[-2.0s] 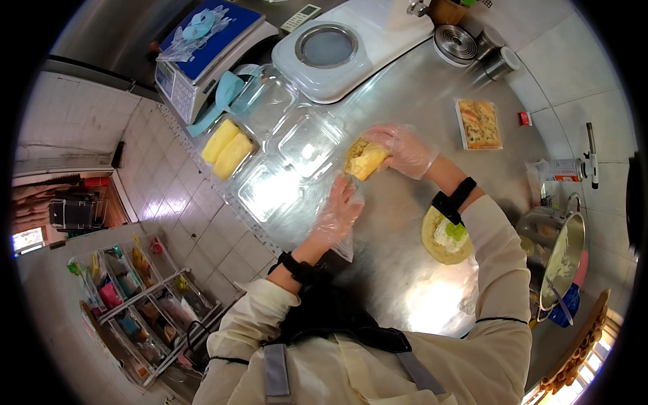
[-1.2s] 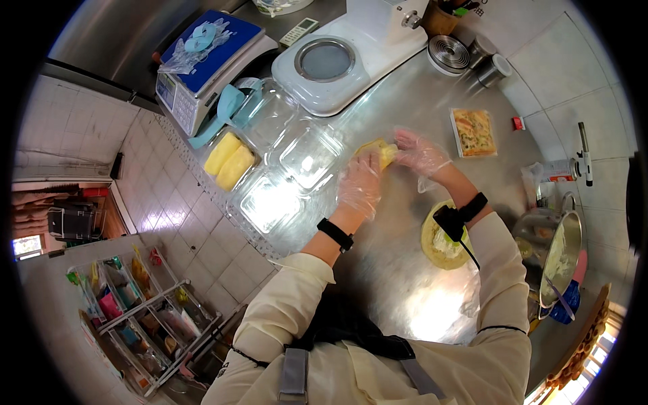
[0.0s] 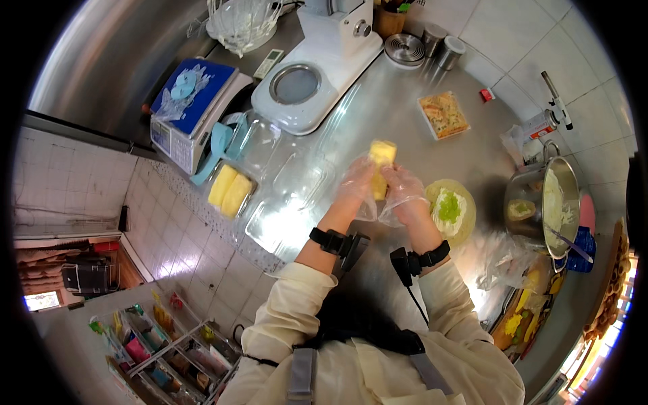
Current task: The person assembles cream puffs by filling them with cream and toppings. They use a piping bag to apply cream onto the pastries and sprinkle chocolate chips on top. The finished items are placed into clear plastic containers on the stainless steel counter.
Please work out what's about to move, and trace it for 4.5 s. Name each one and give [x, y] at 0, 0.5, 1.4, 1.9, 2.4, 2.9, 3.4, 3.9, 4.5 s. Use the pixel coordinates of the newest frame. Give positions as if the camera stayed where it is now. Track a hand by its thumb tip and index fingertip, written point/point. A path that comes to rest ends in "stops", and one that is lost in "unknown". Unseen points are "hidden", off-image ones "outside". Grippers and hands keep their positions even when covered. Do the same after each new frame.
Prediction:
mottled yellow crepe roll: [381, 168] [281, 232] [282, 207] [286, 207] [269, 211] [273, 203] [277, 202] [268, 209] [268, 209]
left hand: [373, 163]/[369, 158] [250, 240]/[255, 227] [269, 238]/[273, 238] [272, 238]/[276, 236] [263, 244]/[266, 240] [277, 248]/[276, 217] [290, 230]/[282, 196] [293, 238]/[286, 208] [291, 278]/[293, 269]
right hand: [383, 168]/[380, 164] [287, 227]/[282, 220] [281, 203]/[287, 204] [277, 216]/[294, 213] [278, 224]/[290, 205] [272, 218]/[285, 194] [355, 267]/[362, 253] [473, 205]/[480, 196] [450, 178]/[450, 175]

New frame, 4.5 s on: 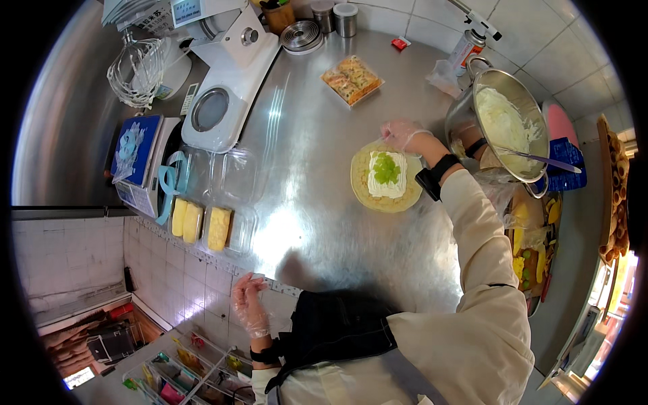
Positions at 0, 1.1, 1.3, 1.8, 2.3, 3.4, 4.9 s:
left hand: [248, 283]/[250, 274] [269, 278]/[270, 268] [298, 264]/[302, 256] [301, 259]/[305, 252] [304, 257]/[309, 249] [381, 234]/[389, 206] [394, 189]/[388, 183]
right hand: [385, 138]/[385, 136] [409, 184]/[405, 175] [404, 199]/[399, 173] [394, 196]/[389, 170] [412, 212]/[409, 197] [403, 190]/[405, 188] [399, 154]/[398, 149]

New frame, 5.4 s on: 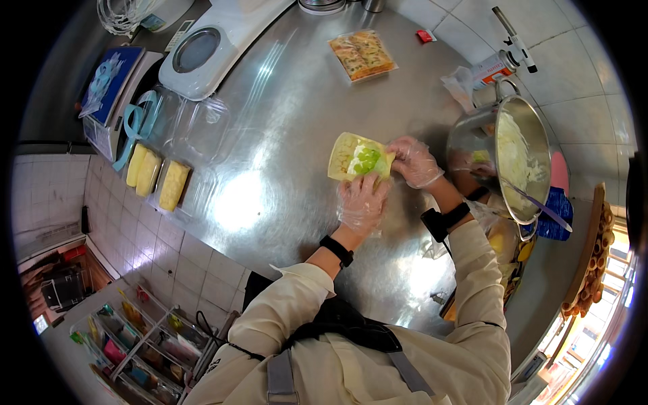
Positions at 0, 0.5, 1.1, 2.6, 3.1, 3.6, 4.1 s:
yellow crepe with cream and green fruit filling: [361, 160] [357, 158] [359, 160] [356, 149] [348, 150] [344, 166] [220, 212]
left hand: [383, 198]/[387, 184] [356, 179]/[343, 164] [379, 193]/[355, 163] [364, 177]/[351, 143] [340, 159]/[335, 135] [336, 166]/[341, 150] [172, 217]/[175, 206]
right hand: [393, 164]/[389, 151] [383, 156]/[377, 137] [381, 155]/[367, 136] [359, 146]/[348, 120] [363, 160]/[359, 150] [357, 162]/[350, 154] [230, 199]/[225, 193]

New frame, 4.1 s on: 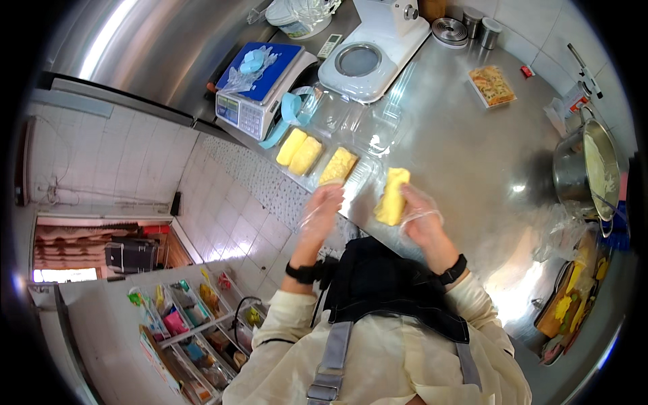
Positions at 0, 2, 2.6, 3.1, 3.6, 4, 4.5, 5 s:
yellow crepe with cream and green fruit filling: [392, 196] [364, 174] [368, 184] stops
left hand: [340, 195]/[341, 188] [330, 199]/[339, 181] [331, 196]/[339, 177] [286, 157]/[281, 138] [289, 155]/[288, 157] [288, 150]/[283, 148] [357, 172]/[355, 146] [402, 176]/[403, 158]
right hand: [405, 185]/[396, 182] [342, 182]/[371, 168] [328, 204]/[350, 188] [377, 228]/[389, 223] [373, 189]/[381, 194] [426, 205]/[428, 204] [598, 217]/[592, 206] [592, 202]/[593, 205]

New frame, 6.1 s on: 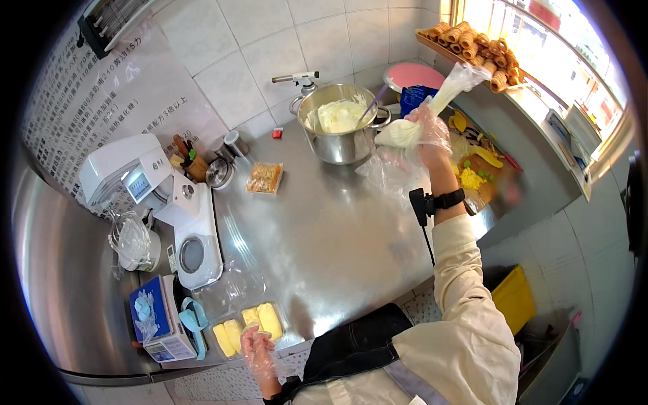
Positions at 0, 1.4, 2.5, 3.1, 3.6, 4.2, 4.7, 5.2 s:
piping bag of cream: [425, 114] [281, 354] [252, 355] [253, 359] [264, 364] [263, 371] [273, 376] [234, 367]
left hand: [257, 335]/[256, 328] [217, 349]/[217, 344] [225, 352]/[224, 347] stops
right hand: [423, 107]/[415, 115] [308, 351]/[288, 365] [257, 351]/[249, 350] [256, 356]/[250, 357] [270, 360]/[260, 360] [266, 367]/[260, 370] [277, 373]/[270, 373] [237, 369]/[230, 362]

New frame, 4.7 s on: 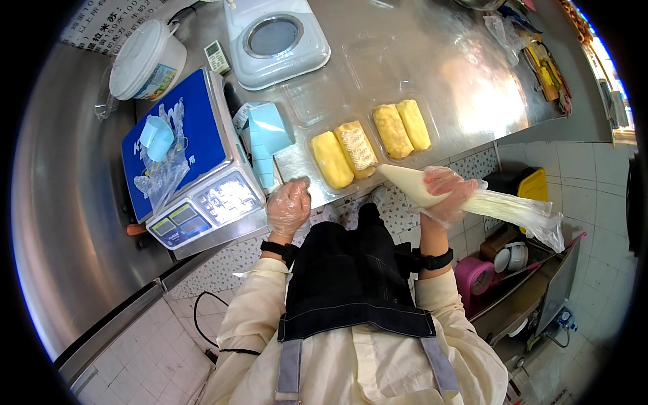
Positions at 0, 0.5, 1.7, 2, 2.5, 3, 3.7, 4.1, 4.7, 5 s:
piping bag of cream: [456, 195] [428, 180] [422, 180] [425, 188] [436, 190] [458, 195] [465, 153] [466, 153] [470, 168] [472, 176]
right hand: [474, 185]/[442, 195] [453, 176]/[404, 176] [439, 167]/[401, 180] [439, 173]/[403, 189] [449, 175]/[413, 190] [486, 186]/[456, 196] [485, 144]/[453, 143] [485, 142]/[457, 144] [490, 158]/[461, 163] [491, 162]/[464, 171]

